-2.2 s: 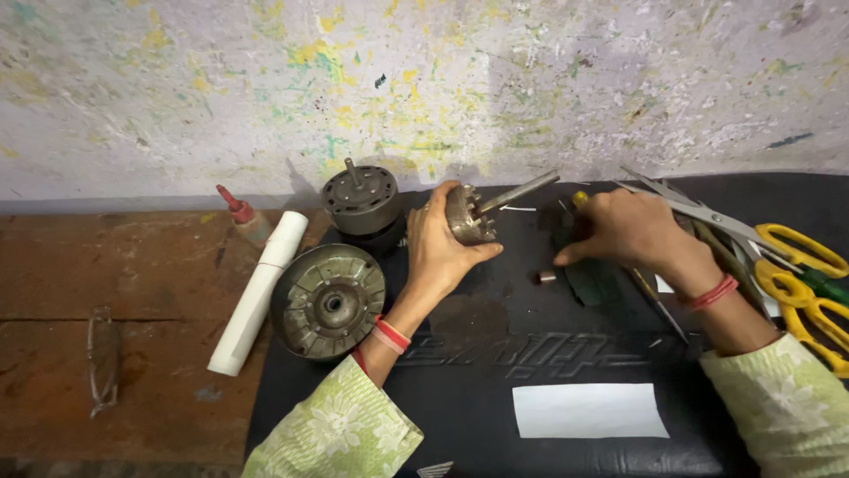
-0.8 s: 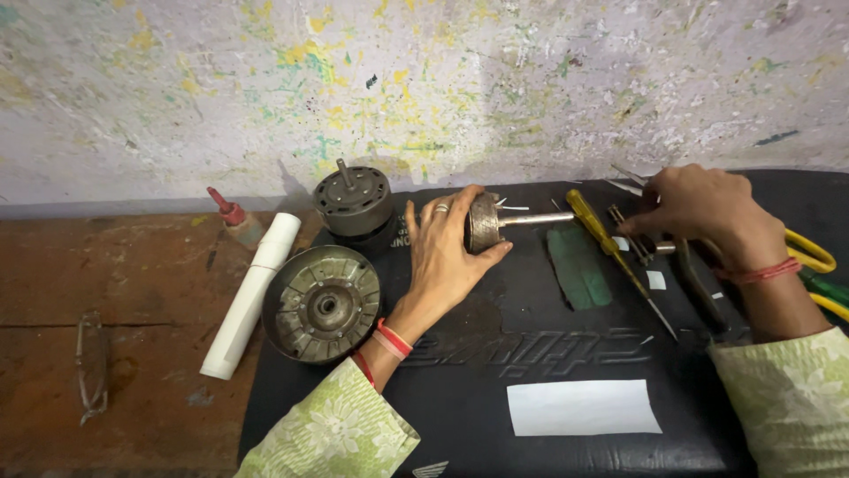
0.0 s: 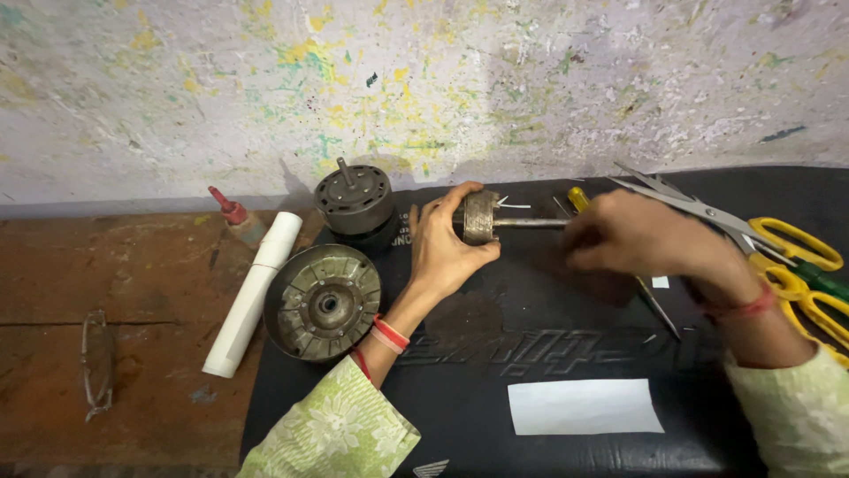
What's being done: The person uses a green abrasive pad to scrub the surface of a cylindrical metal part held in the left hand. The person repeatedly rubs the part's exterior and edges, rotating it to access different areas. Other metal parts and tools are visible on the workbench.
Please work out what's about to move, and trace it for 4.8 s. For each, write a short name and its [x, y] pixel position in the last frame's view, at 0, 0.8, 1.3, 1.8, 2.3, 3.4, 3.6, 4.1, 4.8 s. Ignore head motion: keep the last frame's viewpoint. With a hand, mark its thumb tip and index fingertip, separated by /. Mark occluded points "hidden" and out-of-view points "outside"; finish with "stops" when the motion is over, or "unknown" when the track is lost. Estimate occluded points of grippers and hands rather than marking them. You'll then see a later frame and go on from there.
green abrasive pad with maroon side: [597, 276] [535, 235] [507, 241] [500, 241] [497, 241] [514, 249] [493, 241] [499, 246] [497, 248]
left hand: [496, 245]/[482, 189] [488, 251]/[485, 193] [494, 222]/[489, 194] [491, 210]/[490, 194] stops
right hand: [575, 262]/[568, 243] [518, 241]/[514, 231] [496, 254]/[504, 219] [495, 246]/[498, 227] [496, 246]/[502, 233] [511, 253]/[524, 248] [495, 245]/[500, 232] [503, 248]/[504, 233] [502, 251]/[507, 238]

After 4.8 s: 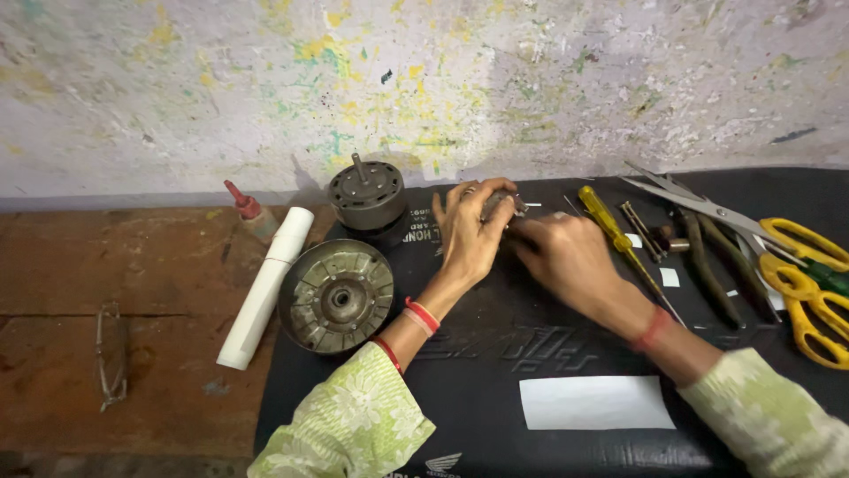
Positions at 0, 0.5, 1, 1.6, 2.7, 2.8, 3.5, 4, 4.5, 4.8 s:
green abrasive pad with maroon side: [523, 240] [516, 238] [516, 238] [512, 242] [530, 252] [535, 248] [539, 242] [535, 240] [526, 243] [543, 248]
right hand: [517, 246]/[522, 233] [509, 241]/[515, 228] [512, 242]/[517, 231] [510, 244]/[521, 241] [521, 253]/[533, 243] [521, 252]/[532, 239] [526, 252]/[533, 238] [524, 250]/[529, 234] [514, 248]/[519, 233] [530, 256]/[533, 239]

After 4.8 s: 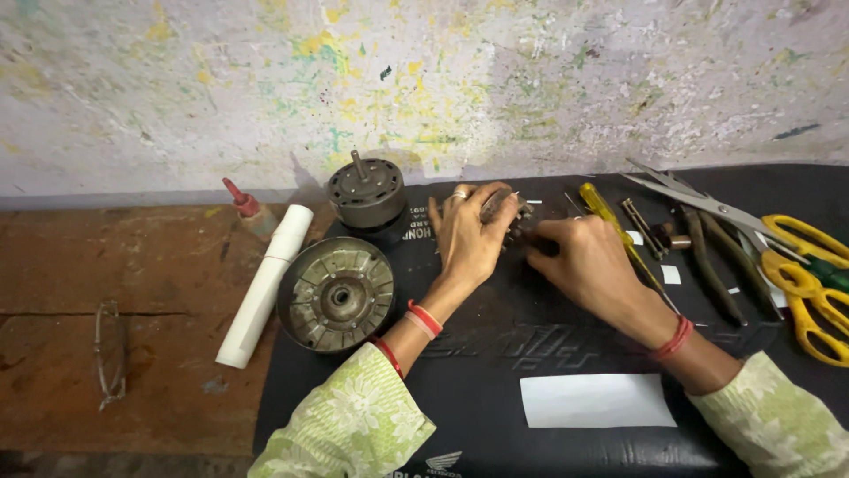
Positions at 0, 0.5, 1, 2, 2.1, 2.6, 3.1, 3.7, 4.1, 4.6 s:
green abrasive pad with maroon side: [544, 246] [543, 245] [535, 245] [525, 248] [526, 250] [527, 254] [538, 262] [527, 247] stops
right hand: [531, 254]/[533, 236] [530, 254]/[536, 238] [527, 253]/[532, 237] [521, 232]/[519, 228] [522, 233]/[519, 225] [528, 229]/[525, 233] [528, 248]/[531, 241] [515, 252]/[524, 240] stops

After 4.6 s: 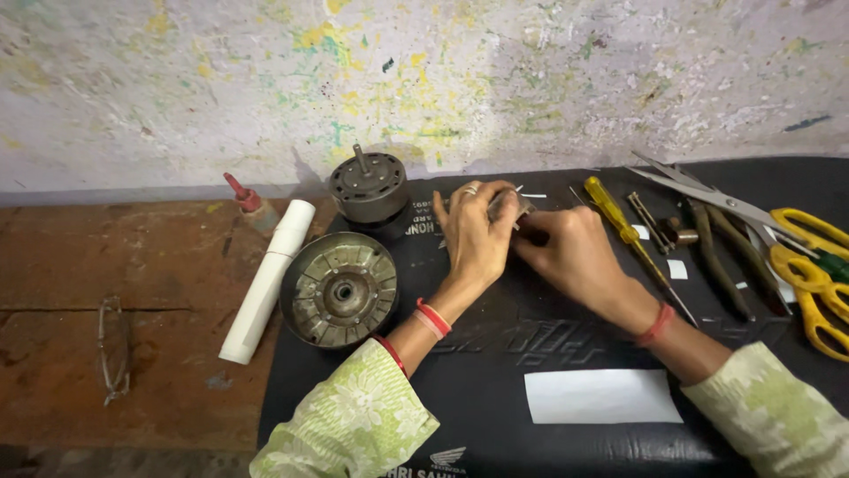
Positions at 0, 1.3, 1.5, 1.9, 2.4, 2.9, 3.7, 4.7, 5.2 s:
green abrasive pad with maroon side: [532, 236] [544, 241] [525, 233] [522, 238] [515, 242] [520, 239] [517, 242] [524, 255] [518, 245]
left hand: [512, 194]/[509, 187] [505, 191]/[503, 188] [503, 191]/[502, 187] [503, 190]/[501, 188] [499, 186]/[498, 183] stops

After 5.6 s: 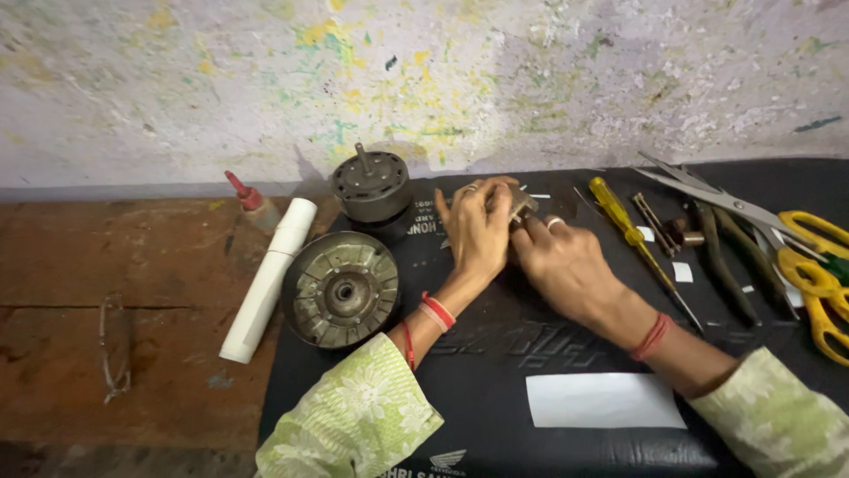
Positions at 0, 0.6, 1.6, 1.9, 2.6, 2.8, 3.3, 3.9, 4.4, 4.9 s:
green abrasive pad with maroon side: [517, 258] [534, 274] [531, 259] [536, 251] [529, 251] [523, 261] [526, 257] [538, 262] [533, 264] [512, 266]
left hand: [504, 188]/[514, 187] [504, 188]/[486, 165] [518, 206]/[500, 186] [523, 200]/[515, 188] [509, 192]/[515, 193] [504, 190]/[513, 194] stops
right hand: [530, 252]/[533, 246] [537, 237]/[537, 246] [533, 249]/[543, 226] [524, 257]/[535, 229] [525, 245]/[530, 236] [522, 245]/[528, 236] [528, 251]/[535, 240] [533, 254]/[539, 242] [530, 252]/[540, 244] [527, 253]/[531, 250]

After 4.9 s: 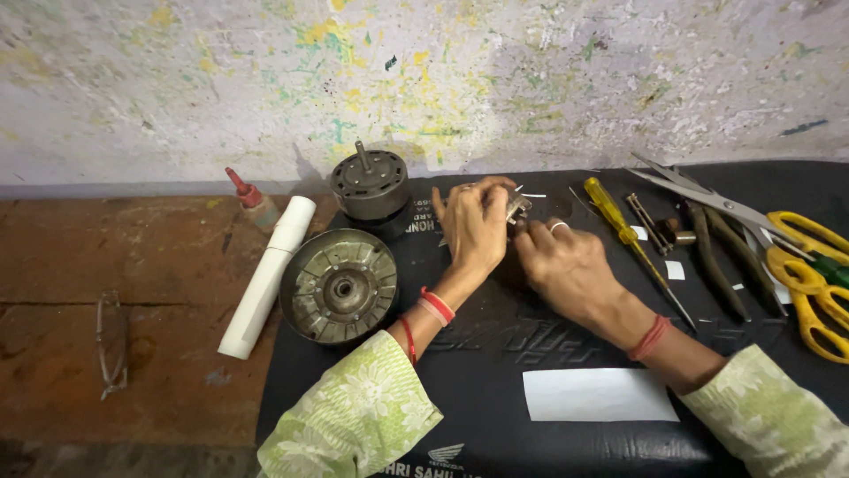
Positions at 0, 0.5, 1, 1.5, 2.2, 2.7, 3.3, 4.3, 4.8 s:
green abrasive pad with maroon side: [512, 264] [519, 266] [516, 270] [516, 261] [521, 269] [538, 276] [524, 252] [516, 249] [517, 252]
right hand: [527, 251]/[532, 249] [519, 236]/[515, 234] [521, 232]/[515, 229] [522, 246]/[529, 238] [522, 236]/[519, 232] [549, 238]/[539, 232] [522, 246]/[537, 224] [513, 258]/[531, 243] [525, 244]/[535, 243]

